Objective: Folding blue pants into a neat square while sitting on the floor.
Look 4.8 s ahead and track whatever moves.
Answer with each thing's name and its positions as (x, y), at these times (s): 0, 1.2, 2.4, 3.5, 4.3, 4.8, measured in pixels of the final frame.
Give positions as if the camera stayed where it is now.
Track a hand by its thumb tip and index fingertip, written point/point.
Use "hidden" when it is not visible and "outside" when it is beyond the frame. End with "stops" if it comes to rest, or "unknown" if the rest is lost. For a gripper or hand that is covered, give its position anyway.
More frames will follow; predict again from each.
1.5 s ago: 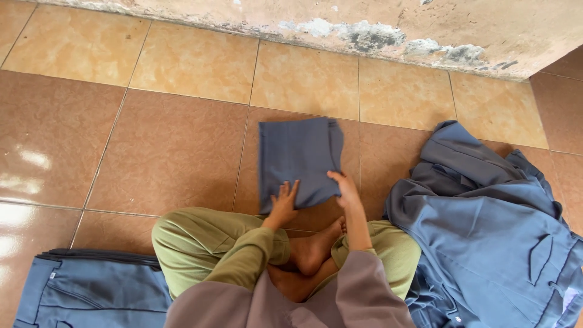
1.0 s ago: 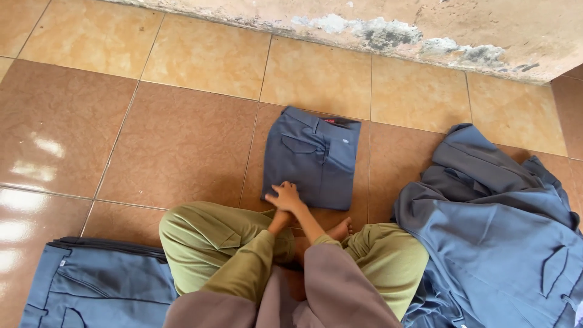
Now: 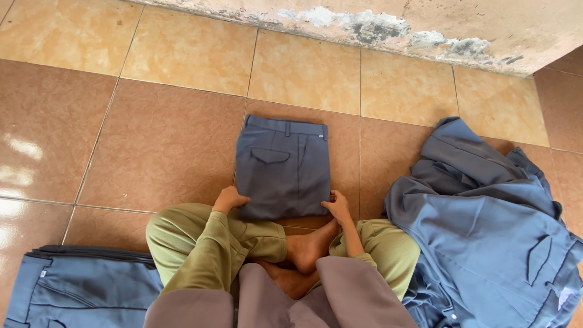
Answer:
blue pants: (283, 169) (277, 165) (293, 173) outside outside outside
left hand: (252, 201)/(239, 196) (247, 164)/(238, 167) (244, 163)/(244, 167) outside outside outside
right hand: (320, 201)/(329, 191) (312, 172)/(320, 170) (342, 174)/(342, 168) (50, 266)/(40, 256) (99, 280)/(112, 265) outside/(27, 318)

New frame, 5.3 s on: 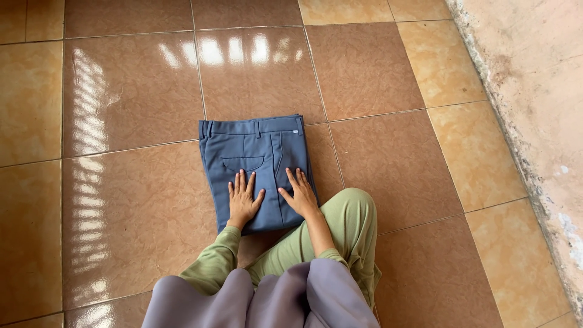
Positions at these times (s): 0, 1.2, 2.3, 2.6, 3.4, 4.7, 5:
left hand: (265, 191)/(254, 172) (335, 184)/(331, 160) outside outside outside outside outside
right hand: (280, 189)/(287, 168) (348, 187)/(366, 168) outside outside outside outside outside

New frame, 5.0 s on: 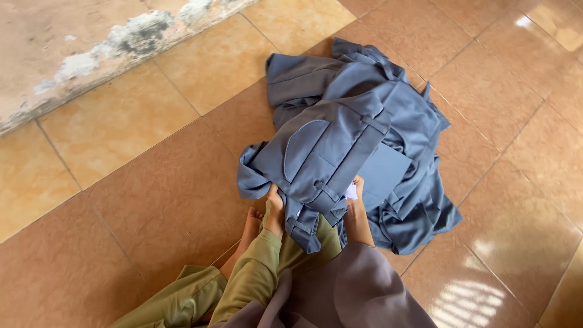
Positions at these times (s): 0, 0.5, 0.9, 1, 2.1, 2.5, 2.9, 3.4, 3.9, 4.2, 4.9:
blue pants: (323, 155) (232, 147) (142, 176) (117, 191) (160, 215) (175, 217) (176, 220) (184, 219) (180, 220) (169, 227) (187, 220)
left hand: (277, 171)/(280, 165) (184, 181)/(186, 172) (110, 234)/(110, 223) (102, 247)/(102, 236) (203, 243)/(188, 231) (178, 242)/(173, 237) (78, 291)/(88, 297) (181, 261)/(174, 256) (137, 262)/(141, 264) (126, 285)/(130, 275) (161, 268)/(158, 261)
right hand: (341, 181)/(349, 184) (272, 159)/(278, 156) (174, 181)/(181, 173) (161, 196)/(168, 187) (230, 193)/(220, 195) (241, 188)/(234, 184) (234, 197)/(220, 195) (218, 212)/(211, 204) (218, 197)/(217, 191) (192, 182)/(198, 178) (191, 195)/(195, 195)

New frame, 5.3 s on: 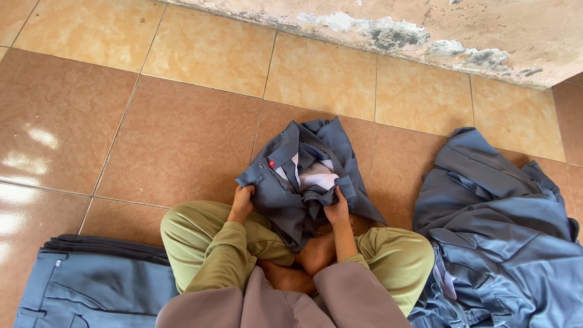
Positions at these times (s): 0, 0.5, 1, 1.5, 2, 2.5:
blue pants: (301, 180) (294, 172) (312, 169) (294, 161) (277, 146) (288, 131)
left hand: (253, 189)/(252, 182) (228, 150)/(237, 156) (285, 134)/(276, 126) (248, 121)/(248, 115) (206, 105)/(205, 89) (211, 107)/(214, 87)
right hand: (338, 184)/(332, 182) (343, 146)/(356, 144) (276, 141)/(280, 114) (277, 180)/(292, 158) (291, 202)/(301, 192) (367, 156)/(377, 147)

